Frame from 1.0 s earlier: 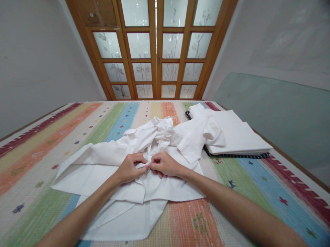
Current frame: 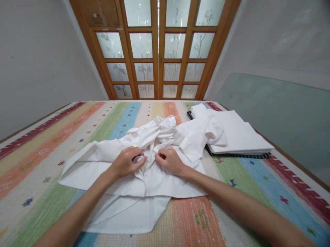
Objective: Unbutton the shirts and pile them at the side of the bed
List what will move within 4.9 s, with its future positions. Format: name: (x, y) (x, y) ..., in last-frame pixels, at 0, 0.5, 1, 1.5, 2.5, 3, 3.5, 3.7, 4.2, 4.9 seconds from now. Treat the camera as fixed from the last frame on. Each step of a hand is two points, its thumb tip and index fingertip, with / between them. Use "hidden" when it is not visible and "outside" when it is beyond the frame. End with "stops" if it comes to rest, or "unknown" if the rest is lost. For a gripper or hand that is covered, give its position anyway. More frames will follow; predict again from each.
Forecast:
white button-up shirt: (148, 168) (147, 167) (125, 176) (94, 177) (78, 133) (71, 140) (66, 138) (67, 136) (51, 147) (51, 147)
white button-up shirt: (236, 131) (236, 131) (236, 131) (236, 131) (236, 131) (237, 131) (221, 112) (214, 117) (178, 179) (180, 173)
left hand: (145, 158)/(142, 160) (93, 169)/(89, 156) (120, 184)/(101, 150) (111, 170)/(100, 144) (102, 120)/(93, 127) (75, 135)/(61, 129) (96, 152)/(86, 148) (100, 147)/(93, 142) (127, 148)/(130, 147) (142, 156)/(149, 153)
right hand: (156, 156)/(160, 162) (181, 145)/(182, 133) (127, 156)/(127, 148) (108, 147)/(108, 153) (208, 145)/(217, 135) (211, 132)/(210, 131) (228, 107)/(226, 105) (231, 94)/(229, 95) (186, 138)/(184, 137) (155, 214)/(156, 192)

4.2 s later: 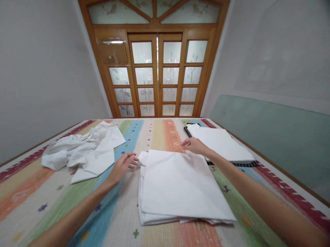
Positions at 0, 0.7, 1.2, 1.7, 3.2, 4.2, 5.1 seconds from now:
white button-up shirt: (178, 187) (180, 181) (177, 178) (176, 180) (146, 180) (149, 174) (159, 180)
left hand: (135, 155)/(136, 157) (146, 165)/(152, 162) (139, 153)/(142, 150) (155, 157)/(152, 156) (131, 131)/(127, 139) (135, 116)/(131, 124) (147, 150)/(151, 142)
right hand: (183, 148)/(181, 148) (158, 216)/(158, 197) (188, 138)/(186, 139) (178, 148)/(180, 152) unknown

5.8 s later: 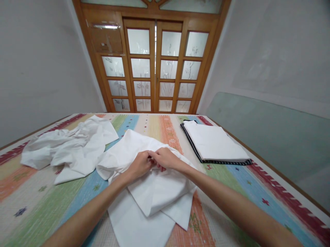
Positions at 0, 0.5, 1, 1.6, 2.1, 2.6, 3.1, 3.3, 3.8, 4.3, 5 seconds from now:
white button-up shirt: (150, 182) (149, 182) (149, 183) (149, 183) (148, 183) (148, 181) (143, 169) (140, 158) (146, 169) (147, 169) (150, 171)
left hand: (152, 162)/(156, 164) (152, 164)/(153, 159) (155, 166)/(157, 166) (154, 166)/(157, 167) (153, 162)/(154, 166) (141, 149)/(142, 153) (96, 113)/(100, 116) (83, 114)/(86, 117) (119, 139)/(119, 143) (127, 142)/(126, 146) (146, 161)/(147, 154)
right hand: (150, 153)/(155, 165) (156, 159)/(156, 166) (159, 162)/(159, 169) (156, 163)/(160, 171) (155, 167)/(160, 176) (158, 176)/(157, 174) (180, 172)/(178, 176) (206, 128)/(201, 130) (161, 163)/(158, 167) (148, 141)/(149, 150) (151, 154)/(153, 158)

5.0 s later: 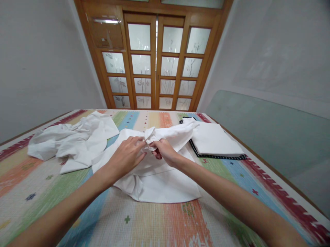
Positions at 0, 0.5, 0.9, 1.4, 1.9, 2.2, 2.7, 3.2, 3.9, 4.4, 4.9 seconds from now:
left hand: (146, 153)/(147, 147) (150, 152)/(153, 152) (147, 149)/(149, 154) (146, 149)/(149, 150) (151, 156)/(150, 156) (151, 159)/(150, 160) (150, 155)/(150, 158) (151, 157)/(149, 157) (149, 159)/(147, 158) (148, 159)/(148, 159) (149, 160)/(149, 162)
right hand: (150, 146)/(152, 150) (155, 143)/(158, 146) (155, 143)/(161, 147) (152, 150)/(155, 156) (154, 144)/(156, 151) (152, 146)/(152, 152) (149, 153)/(151, 158) (149, 152)/(149, 156) (150, 156)/(155, 158) stops

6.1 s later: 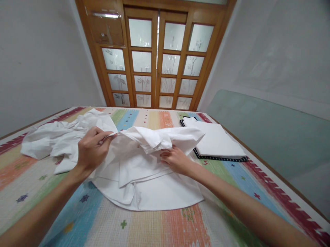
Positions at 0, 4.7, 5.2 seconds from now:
white button-up shirt: (147, 165) (151, 179) (149, 184)
left hand: (114, 134)/(113, 135) (158, 156)/(155, 157) (153, 156)/(153, 158)

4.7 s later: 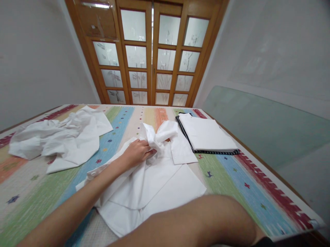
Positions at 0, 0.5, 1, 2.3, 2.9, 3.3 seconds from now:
left hand: (154, 152)/(150, 153) (148, 152)/(148, 154) (146, 144)/(146, 146) (147, 147)/(151, 151) (152, 151)/(152, 152) (151, 152)/(153, 152)

